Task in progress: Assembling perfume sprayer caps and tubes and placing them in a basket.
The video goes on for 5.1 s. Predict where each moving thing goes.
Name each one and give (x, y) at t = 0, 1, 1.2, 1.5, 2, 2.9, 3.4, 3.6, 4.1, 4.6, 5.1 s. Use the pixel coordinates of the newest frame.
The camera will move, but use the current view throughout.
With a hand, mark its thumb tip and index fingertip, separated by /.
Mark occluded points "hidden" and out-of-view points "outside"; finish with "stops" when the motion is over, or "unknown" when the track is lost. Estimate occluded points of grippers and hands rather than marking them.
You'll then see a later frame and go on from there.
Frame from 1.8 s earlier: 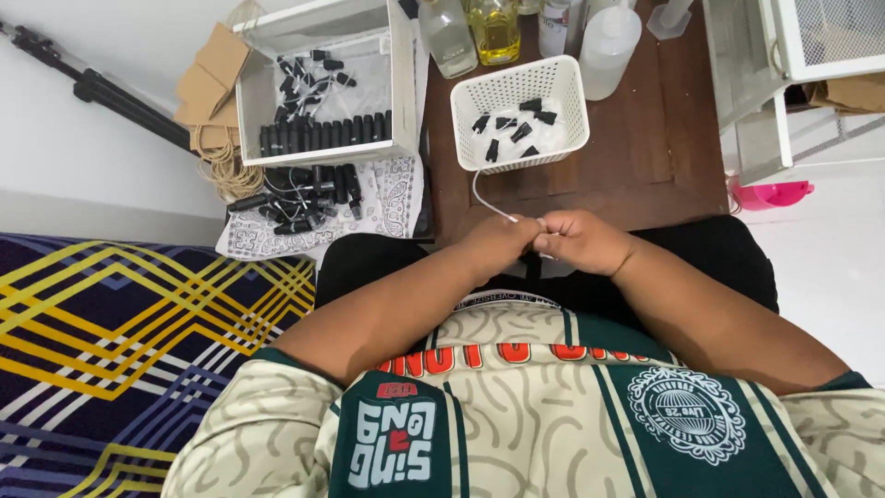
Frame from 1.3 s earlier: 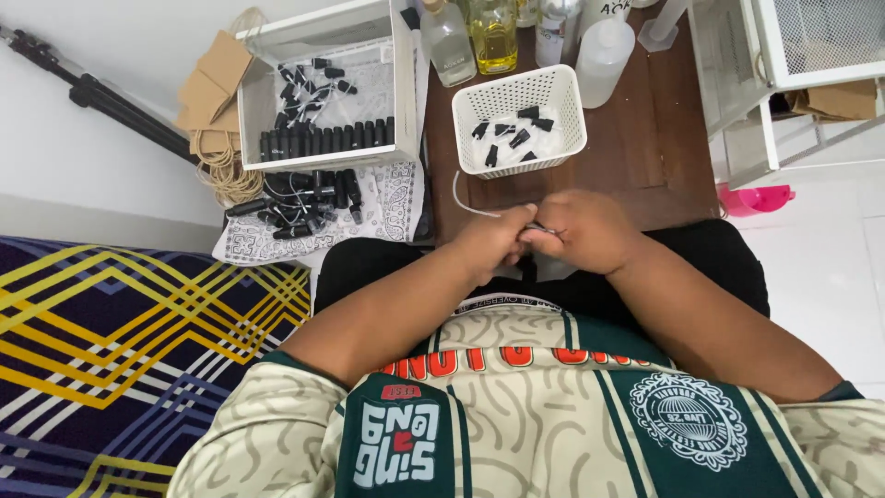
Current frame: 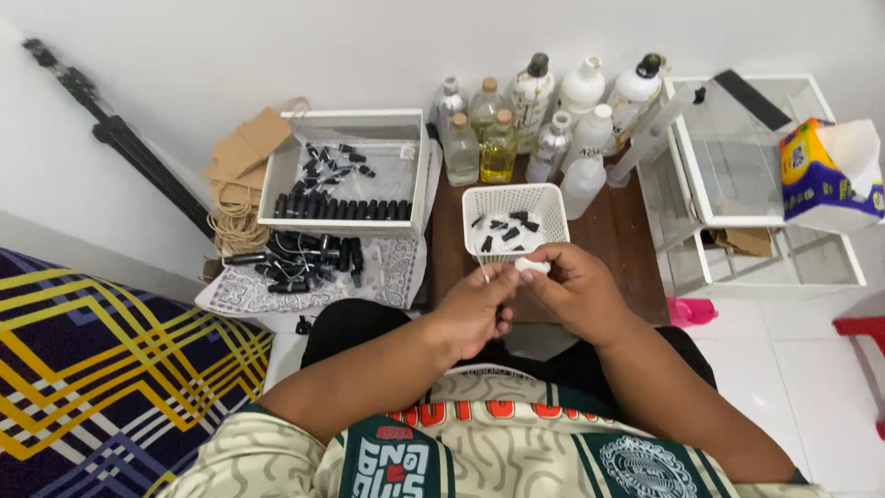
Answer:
black sprayer head with dip tube: (488, 281) (485, 285) (487, 288) (485, 285) (487, 286) (483, 292) (492, 302) (486, 298) (476, 295) (472, 288) (480, 305)
crumpled white tissue: (531, 266) (527, 283) (540, 277) (528, 273) (526, 275) (519, 283) (521, 288) (531, 282) (528, 290) (529, 279) (528, 293)
left hand: (518, 269)/(512, 275) (508, 280)/(524, 272) (510, 281)/(524, 267) (502, 277)/(514, 261) (510, 281)/(525, 269) (505, 283)/(520, 269) (513, 284)/(525, 267) (520, 290)/(522, 254) (519, 291)/(519, 274) (506, 278)/(516, 269) (525, 298)/(520, 276)
right hand: (530, 271)/(530, 260) (523, 286)/(520, 284) (529, 280)/(534, 278) (529, 282)/(525, 258) (526, 286)/(528, 271) (531, 290)/(524, 279) (531, 290)/(533, 288) (542, 287)/(543, 277) (536, 293)/(539, 288) (539, 281)/(541, 274) (531, 292)/(534, 296)

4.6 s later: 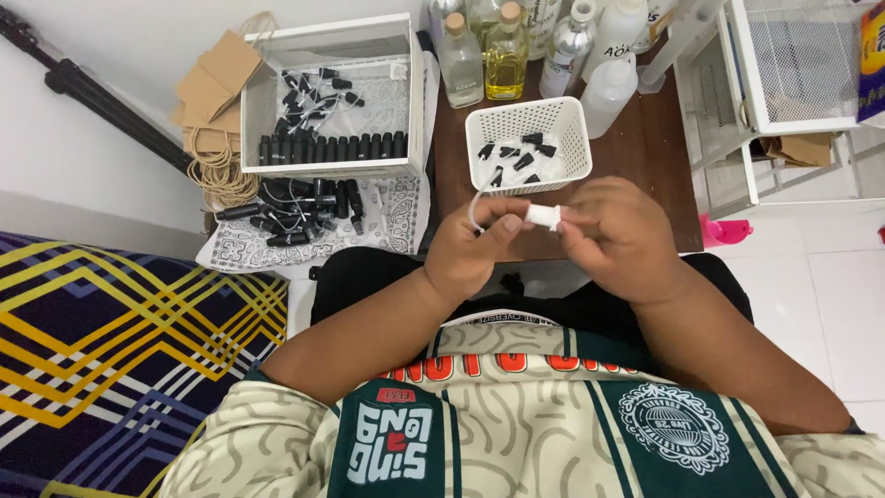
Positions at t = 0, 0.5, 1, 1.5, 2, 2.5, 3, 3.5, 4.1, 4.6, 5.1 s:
black sprayer head with dip tube: (480, 230) (490, 249) (485, 247) (485, 234) (455, 202) (485, 182) (483, 159) (474, 165) (436, 151) (435, 155) (460, 194)
crumpled white tissue: (545, 216) (544, 230) (535, 225) (538, 222) (566, 195) (568, 230) (573, 227) (612, 205) (595, 210) (591, 211) (593, 194)
small clear plastic cap: (534, 213) (533, 229) (525, 223) (528, 221) (499, 194) hidden hidden hidden hidden hidden hidden
left hand: (518, 216)/(529, 205) (540, 239)/(533, 214) (538, 240)/(537, 204) (532, 231)/(530, 207) (493, 190)/(490, 191) (494, 138)/(494, 161) (476, 148)/(471, 139) (468, 165)/(486, 153) (412, 143)/(446, 137) (412, 150)/(445, 139) (457, 174)/(477, 190)
right hand: (556, 218)/(558, 210) (547, 229)/(551, 232) (541, 229)/(535, 226) (549, 224)/(552, 222) (576, 200)/(575, 205) (577, 231)/(576, 233) (578, 226)/(582, 228) (616, 208)/(610, 213) (599, 209)/(595, 216) (596, 210)/(595, 215) (601, 198)/(608, 204)

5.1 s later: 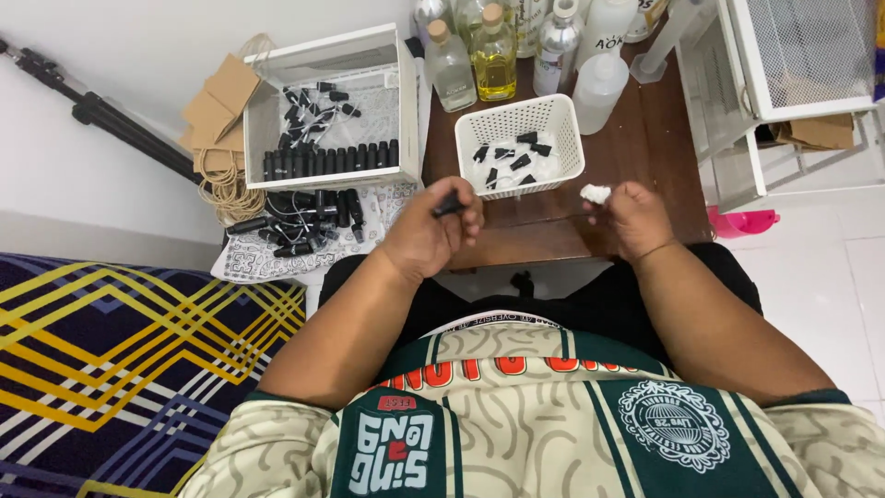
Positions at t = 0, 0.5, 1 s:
black sprayer head with dip tube: (449, 203) (503, 224) (505, 242)
crumpled white tissue: (595, 194) (546, 206) (529, 239)
left hand: (444, 184)/(467, 198) (520, 240)/(510, 210) (518, 249)/(519, 225)
right hand: (603, 197)/(611, 203) (554, 217)/(564, 220) (526, 246)/(524, 227)

